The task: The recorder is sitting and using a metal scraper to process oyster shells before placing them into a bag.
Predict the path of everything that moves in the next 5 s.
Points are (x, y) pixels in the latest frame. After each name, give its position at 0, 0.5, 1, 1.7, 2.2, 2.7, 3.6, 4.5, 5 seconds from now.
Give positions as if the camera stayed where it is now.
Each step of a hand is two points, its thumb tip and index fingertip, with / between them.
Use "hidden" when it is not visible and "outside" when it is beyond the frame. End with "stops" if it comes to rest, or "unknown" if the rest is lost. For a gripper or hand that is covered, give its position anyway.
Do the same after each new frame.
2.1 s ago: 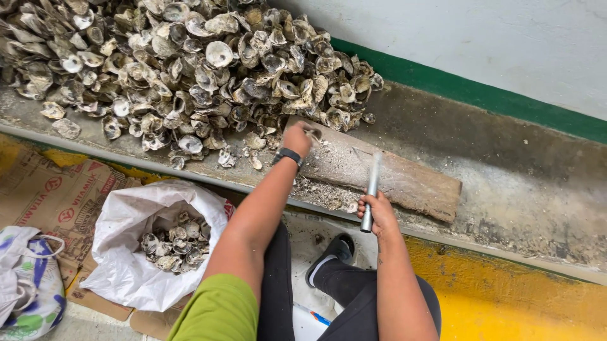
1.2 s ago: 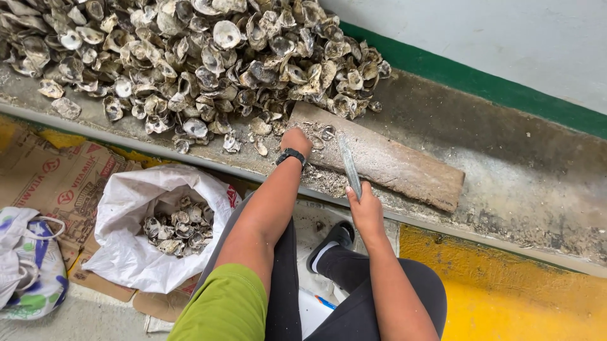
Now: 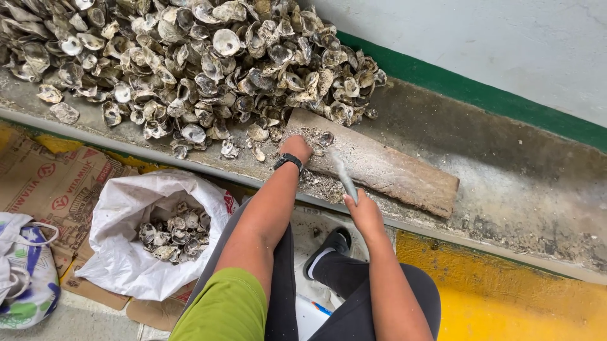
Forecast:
metal scraper with spike: (347, 184) (373, 170) (364, 170) (364, 164) (349, 178) (383, 164) (372, 183) (366, 171) (354, 184)
small beige oyster shell: (257, 133) (257, 133) (257, 133) (257, 133) (257, 133) (257, 133) (257, 133) (321, 146) (324, 152)
left hand: (310, 148)/(304, 145) (309, 127)/(305, 127) (328, 138)/(332, 131) (319, 142)/(314, 144) (323, 145)/(317, 143) (320, 136)/(317, 137) (212, 174)/(203, 166) (315, 148)/(313, 142) (313, 152)/(319, 148)
right hand: (348, 194)/(351, 196) (368, 181)/(365, 187) (361, 184)/(361, 193) (353, 184)/(354, 193) (346, 191)/(354, 195) (373, 182)/(375, 184) (368, 190)/(369, 196) (362, 186)/(363, 195) (354, 193)/(359, 199)

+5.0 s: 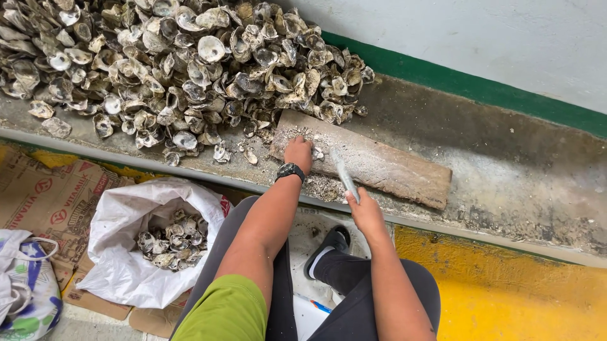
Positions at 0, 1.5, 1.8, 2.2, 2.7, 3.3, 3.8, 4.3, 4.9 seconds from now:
metal scraper with spike: (347, 182) (368, 179) (375, 183) (373, 180) (363, 181) (356, 184) (364, 186) (363, 186) (349, 171)
small beige oyster shell: (316, 152) (318, 153) (317, 149) (322, 144) (254, 150) hidden hidden hidden hidden
left hand: (306, 152)/(312, 148) (313, 158)/(312, 147) (318, 155)/(316, 148) (323, 150)/(320, 143) (250, 154)/(244, 150) (280, 147)/(279, 131) (339, 140)/(333, 138) (336, 142)/(330, 140) (315, 127)/(323, 128)
right hand: (348, 191)/(354, 196) (363, 192)/(365, 201) (378, 184)/(366, 193) (378, 182)/(363, 191) (364, 188)/(354, 194) (357, 192)/(349, 200) (363, 191)/(354, 199) (361, 190)/(353, 199) (359, 189)/(366, 178)

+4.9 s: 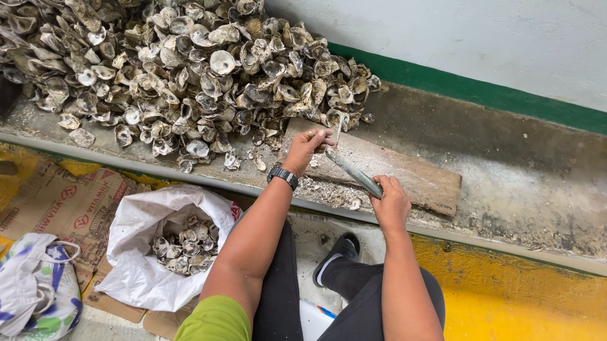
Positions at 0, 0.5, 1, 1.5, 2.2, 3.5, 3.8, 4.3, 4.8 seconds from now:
metal scraper with spike: (358, 174) (354, 175) (367, 184) (367, 183) (368, 183) (373, 176) (379, 164) (372, 171) (369, 181)
large white-lined oyster shell: hidden hidden hidden hidden hidden (303, 121) (319, 154) (326, 153) (331, 153)
left hand: (323, 131)/(332, 133) (323, 130)/(322, 137) (322, 133)/(326, 136) (341, 143)/(336, 143) (340, 144)/(334, 144) (295, 124)/(303, 127) (309, 153)/(310, 156) (315, 152)/(314, 140) (322, 151)/(317, 144)
right hand: (368, 193)/(374, 181) (351, 199)/(361, 183) (367, 189)/(358, 188) (368, 187)/(359, 189) (370, 187)/(360, 189) (367, 195)/(375, 179) (375, 192)/(389, 169) (374, 191)/(382, 181) (368, 197)/(378, 186)

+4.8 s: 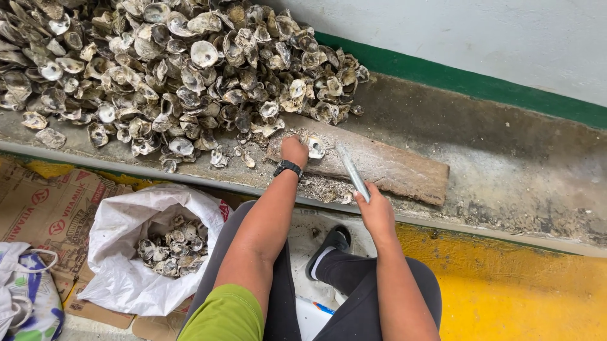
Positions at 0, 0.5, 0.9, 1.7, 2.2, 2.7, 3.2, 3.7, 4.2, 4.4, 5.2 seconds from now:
metal scraper with spike: (355, 176) (347, 180) (361, 170) (394, 156) (380, 148) (343, 178) (344, 181) (362, 169) (372, 162) (365, 162) (354, 150)
large white-lined oyster shell: (315, 148) (316, 148) (320, 135) (361, 172) (335, 147) (311, 149) (313, 150) (318, 144) (319, 145) (321, 144) (326, 150)
left hand: (305, 145)/(300, 138) (303, 147)/(301, 138) (309, 139)/(305, 136) (354, 170)/(356, 165) (329, 141)/(321, 136) (304, 140)/(299, 139) (304, 141)/(302, 138) (306, 147)/(306, 142) (303, 148)/(309, 141) (308, 150)/(310, 147) (318, 159)/(320, 157)
right hand: (355, 193)/(364, 181) (348, 196)/(358, 188) (358, 192)/(368, 187) (365, 173)/(376, 169) (369, 170)/(372, 172) (347, 192)/(356, 181) (350, 194)/(358, 182) (365, 191)/(368, 181) (362, 192)/(376, 178) (363, 189)/(359, 185) (346, 176)/(359, 165)

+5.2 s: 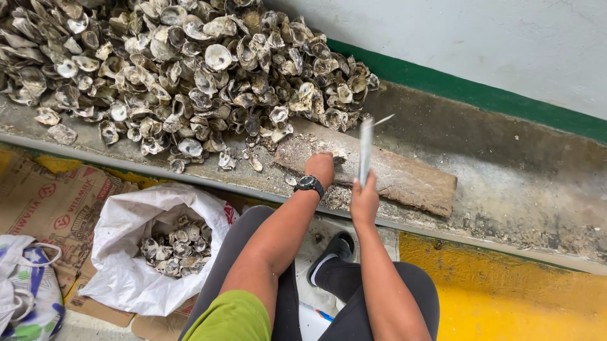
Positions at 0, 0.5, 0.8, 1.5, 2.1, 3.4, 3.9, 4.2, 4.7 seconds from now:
metal scraper with spike: (365, 157) (385, 149) (354, 170) (343, 159) (371, 155) (367, 156) (337, 173) (352, 160) (342, 169)
large white-lined oyster shell: (336, 155) (337, 158) (338, 156) (326, 152) (336, 149) (329, 154) (320, 150) (324, 154) (329, 155)
left hand: (328, 165)/(329, 162) (327, 164)/(329, 163) (328, 165)/(329, 165) (321, 161)/(317, 157) (331, 153)/(332, 149) (322, 148)/(319, 150) (317, 150)/(312, 150) stops
right hand: (355, 182)/(369, 172) (363, 175)/(377, 166) (351, 191)/(367, 178) (340, 185)/(354, 167) (356, 172)/(357, 177) (358, 176)/(362, 172) (337, 189)/(347, 181) (356, 182)/(372, 167) (342, 180)/(338, 189)

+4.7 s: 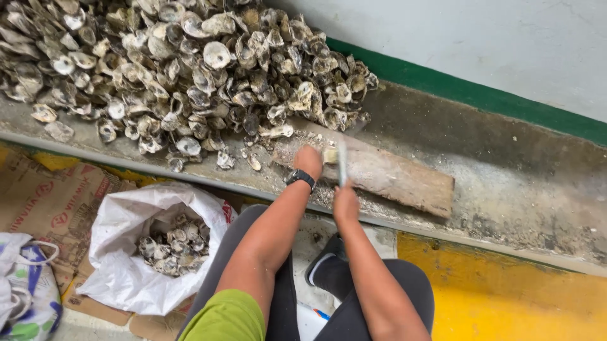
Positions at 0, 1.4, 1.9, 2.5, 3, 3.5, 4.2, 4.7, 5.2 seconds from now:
metal scraper with spike: (342, 169) (395, 184) (390, 178) (375, 173) (347, 173) (343, 172) (377, 167) (365, 170) (364, 169)
small white oyster shell: hidden (315, 140) (325, 148) (314, 151) (315, 148) (317, 148) (317, 148) (324, 143) (322, 142)
left hand: (319, 149)/(313, 150) (317, 146)/(313, 128) (324, 155)/(322, 147) (307, 150)/(307, 142) (313, 155)/(309, 141) (314, 154)/(311, 143) (314, 153)/(314, 139) (318, 148)/(319, 133) (320, 135)/(320, 128)
right hand: (342, 180)/(339, 189) (394, 191)/(384, 192) (385, 187)/(382, 177) (374, 192)/(377, 181) (349, 188)/(357, 174) (346, 190)/(356, 175) (366, 182)/(372, 170) (362, 177)/(355, 168) (359, 178)/(354, 168)

